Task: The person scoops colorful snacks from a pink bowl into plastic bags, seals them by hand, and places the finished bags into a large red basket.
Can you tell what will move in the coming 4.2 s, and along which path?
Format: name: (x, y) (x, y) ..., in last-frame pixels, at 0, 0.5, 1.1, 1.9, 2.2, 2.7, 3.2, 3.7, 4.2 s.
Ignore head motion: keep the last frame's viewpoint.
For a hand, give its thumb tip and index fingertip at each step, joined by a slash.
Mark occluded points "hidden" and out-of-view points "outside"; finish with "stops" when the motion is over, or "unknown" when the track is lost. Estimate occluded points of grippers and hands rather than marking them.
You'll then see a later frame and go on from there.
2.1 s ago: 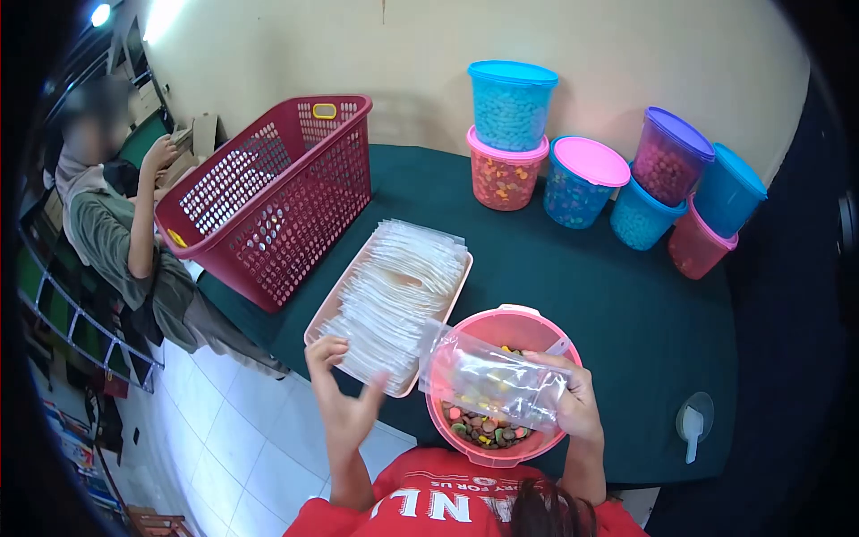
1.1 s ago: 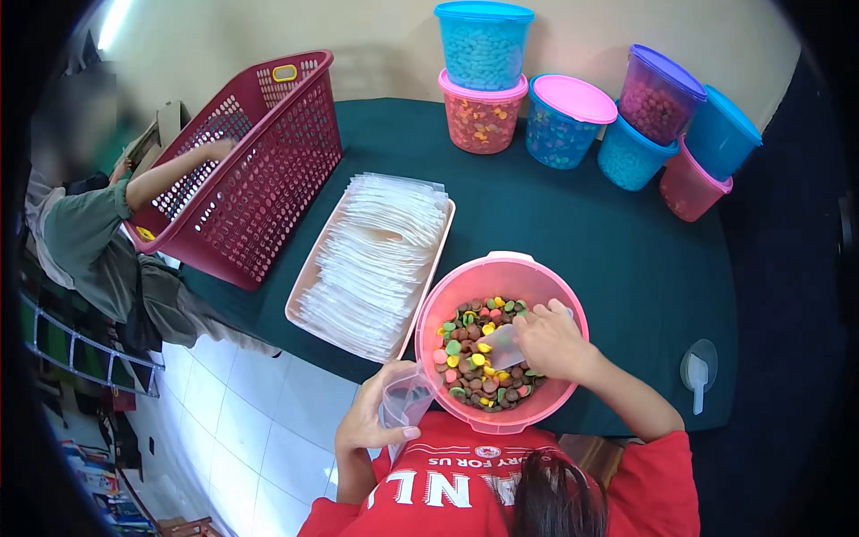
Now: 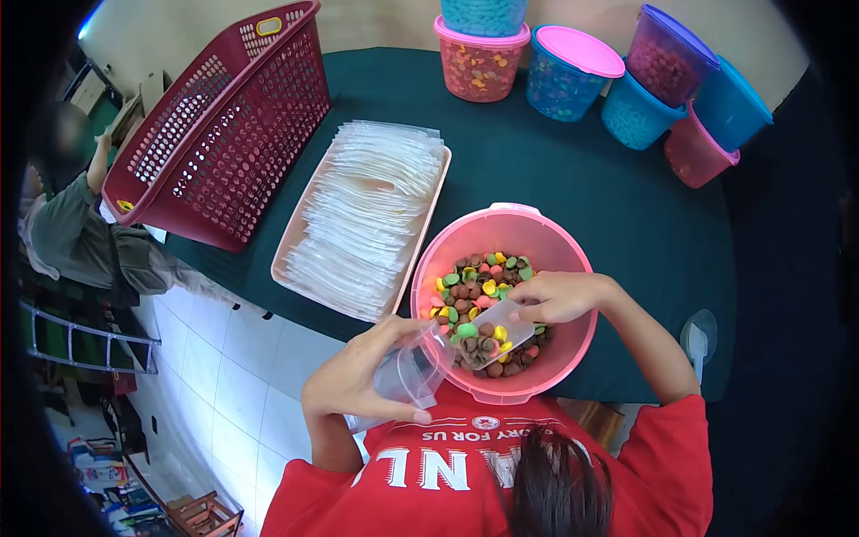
clear plastic zip bag: (407, 376) (444, 337) (422, 353) (407, 347) (428, 358) (467, 337) (473, 331) (470, 335) (429, 308)
translucent plastic scoop: (494, 332) (542, 292) (538, 284) (490, 339) (516, 333) (525, 306) (543, 289) (529, 305) (571, 278)
left hand: (425, 422)/(428, 328) (486, 376)/(463, 289) (447, 404)/(437, 298) (421, 382)/(415, 286) (462, 405)/(430, 298) (515, 382)/(490, 285) (523, 376)/(498, 281) (525, 377)/(500, 276) (478, 357)/(417, 246)
right hand: (515, 318)/(523, 317) (565, 261)/(578, 264) (568, 276)/(579, 267) (515, 331)/(496, 313) (536, 301)/(547, 306) (560, 287)/(572, 282) (581, 289)/(588, 274) (571, 291)/(579, 286) (607, 268)/(611, 270)

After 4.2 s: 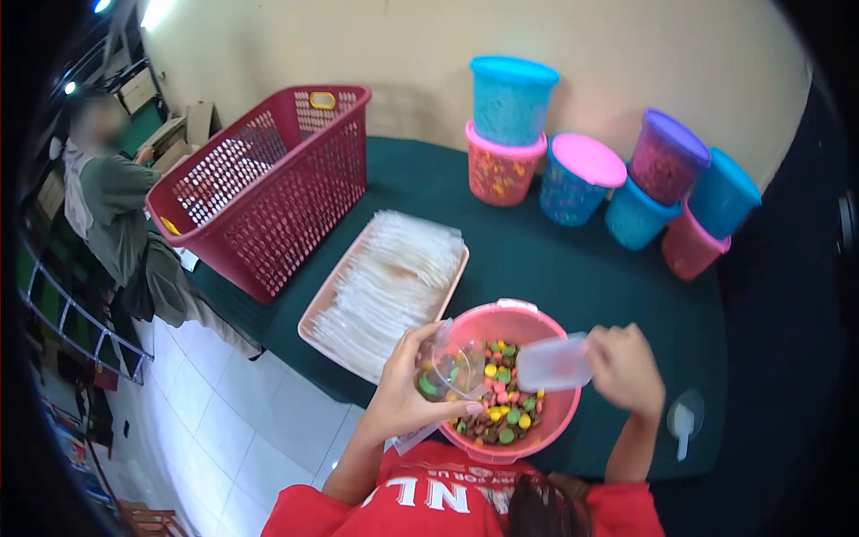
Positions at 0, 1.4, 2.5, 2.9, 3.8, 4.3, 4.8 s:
clear plastic zip bag: (439, 379) (368, 490) (261, 419) (133, 278) (281, 246) stops
translucent plastic scoop: (558, 362) (511, 369) stops
clear plastic zip bag: hidden hidden hidden hidden hidden (311, 342) (304, 482)
left hand: (478, 411)/(440, 327) (273, 525)/(268, 518) (145, 374)/(143, 371) (79, 275)/(86, 270) (142, 221)/(148, 231) (159, 316)/(163, 324) (281, 451)/(290, 453)
right hand: (584, 352)/(588, 354) (288, 524)/(281, 517) (163, 358)/(170, 344) (161, 286)/(167, 278) (323, 354)/(328, 342) (340, 366)/(346, 362) (335, 512)/(340, 509)

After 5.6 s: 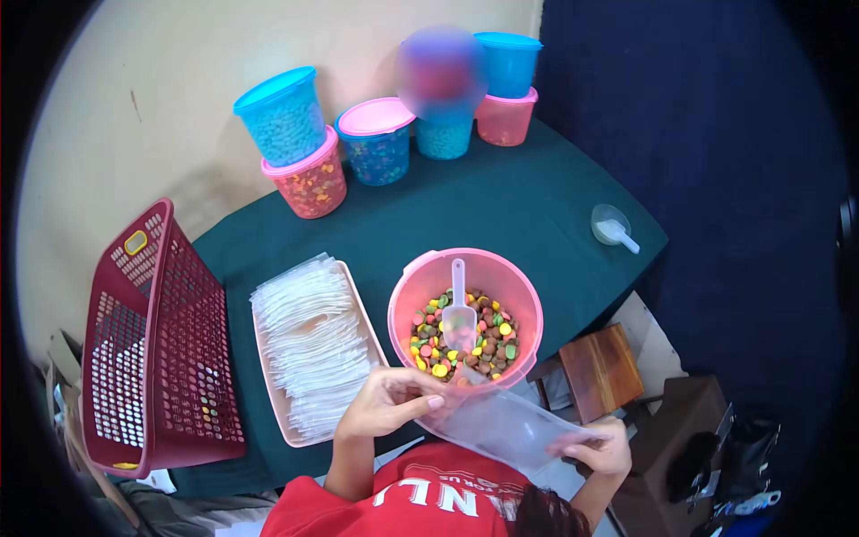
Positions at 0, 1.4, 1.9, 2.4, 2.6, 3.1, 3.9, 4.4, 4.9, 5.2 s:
translucent plastic scoop: (459, 317) (459, 317) (459, 317) (459, 317) (459, 317) (459, 317) (459, 317) (459, 317) (461, 320) (440, 288)
clear plastic zip bag: (499, 426) (475, 296) (460, 318) (457, 298) (493, 266) (480, 289) (467, 309) (462, 336) (426, 392) (426, 396)
left hand: (438, 402)/(444, 392) (544, 350)/(540, 341) (404, 348)/(370, 338) (376, 323)/(389, 332) (330, 349)/(343, 350) (430, 315)/(398, 291) (394, 337)/(402, 346) (507, 357)/(448, 285) (466, 408)/(404, 357) (470, 420)/(410, 362)
right hand: (566, 448)/(562, 440) (532, 321)/(525, 294) (513, 319)/(501, 314) (501, 279)/(477, 272) (526, 251)/(509, 240) (553, 314)/(532, 305) (517, 278)/(487, 269) (476, 331)/(442, 323) (472, 308)/(465, 294) (465, 282)/(452, 274)

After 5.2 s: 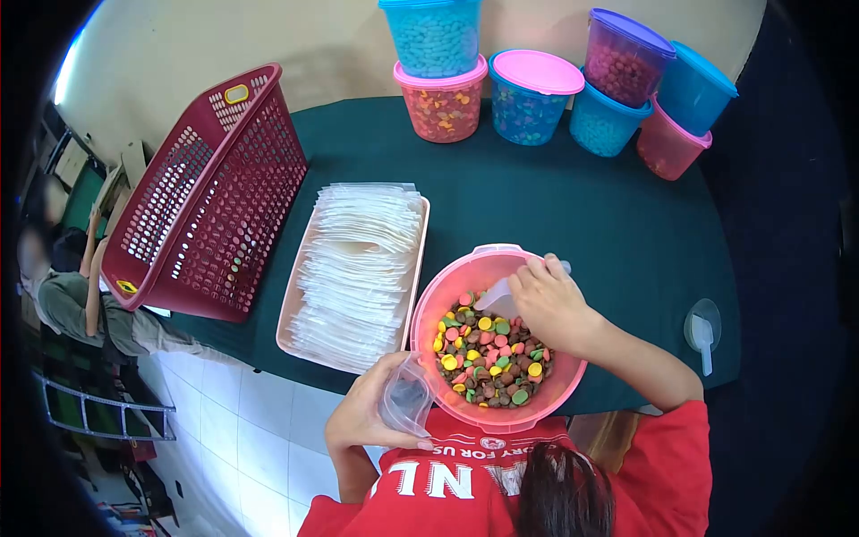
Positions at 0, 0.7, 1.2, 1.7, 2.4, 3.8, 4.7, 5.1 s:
translucent plastic scoop: (501, 297) (483, 305) (500, 344) (512, 373) (573, 316) (505, 309) (521, 388) (506, 383)
clear plastic zip bag: (405, 400) (415, 387) (421, 386) (414, 384) (491, 337) (473, 326) stops
left hand: (428, 448)/(415, 357) (440, 430)/(417, 343) (442, 432)/(420, 342) (442, 421)/(413, 335) (520, 370)/(474, 293) (507, 352)/(455, 287) stops
right hand: (530, 306)/(522, 288) (504, 303)/(502, 292) (524, 344)/(517, 327) (522, 360)/(533, 361) (597, 280)/(609, 296) (522, 315)/(517, 298) (536, 374)/(542, 367) (527, 372)/(508, 365)

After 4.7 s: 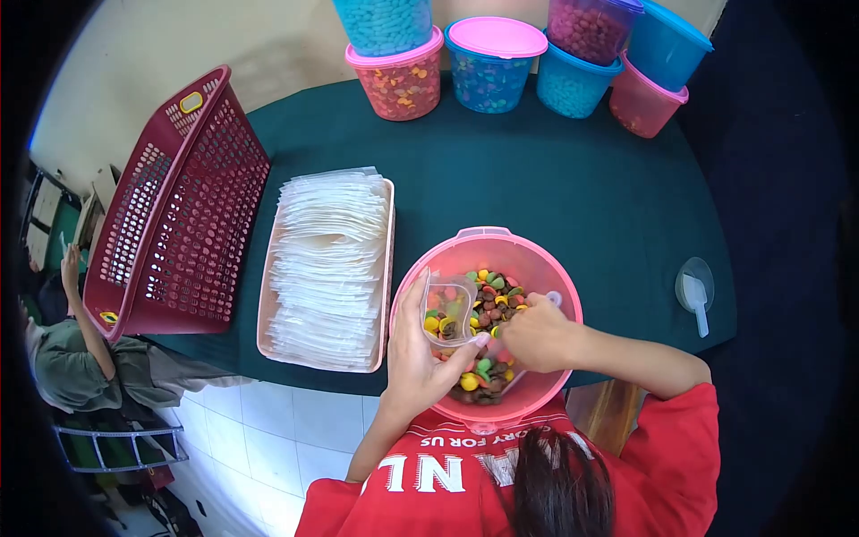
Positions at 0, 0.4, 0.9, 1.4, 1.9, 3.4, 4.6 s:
translucent plastic scoop: (507, 371) (489, 368) (521, 345) (477, 258) (517, 308) (495, 305) (495, 305)
clear plastic zip bag: (447, 313) (442, 314) (433, 312) (474, 299) (429, 300) (428, 440) (309, 459)
left hand: (483, 339)/(423, 274) (480, 337)/(422, 275) (468, 328)/(407, 271) (497, 348)/(433, 273) (381, 336)/(370, 271) outside (187, 485)/(191, 478)
right hand: (521, 354)/(527, 346) (511, 353)/(491, 347) (548, 322)/(526, 317) (506, 268)/(520, 246) (544, 296)/(539, 279) outside (186, 481)/(184, 478)

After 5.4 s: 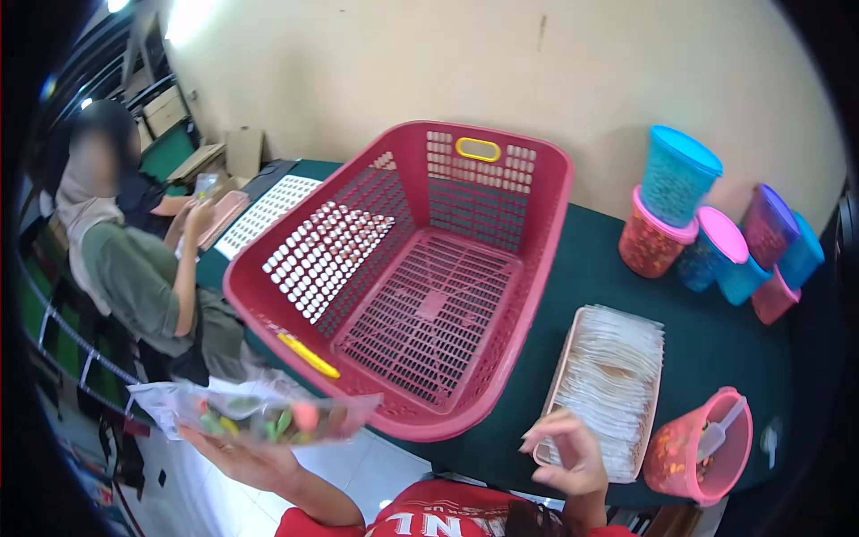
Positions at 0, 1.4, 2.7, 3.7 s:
clear plastic zip bag: (258, 415) (484, 315) stops
clear plastic zip bag: hidden (643, 500) (730, 508) (749, 439)
left hand: (184, 434)/(184, 386) (545, 523)/(547, 496) (689, 512)/(696, 506) (740, 484)/(743, 480)
right hand: (528, 479)/(537, 431) (675, 497)/(675, 491) (726, 514)/(743, 513) (749, 462)/(754, 447)

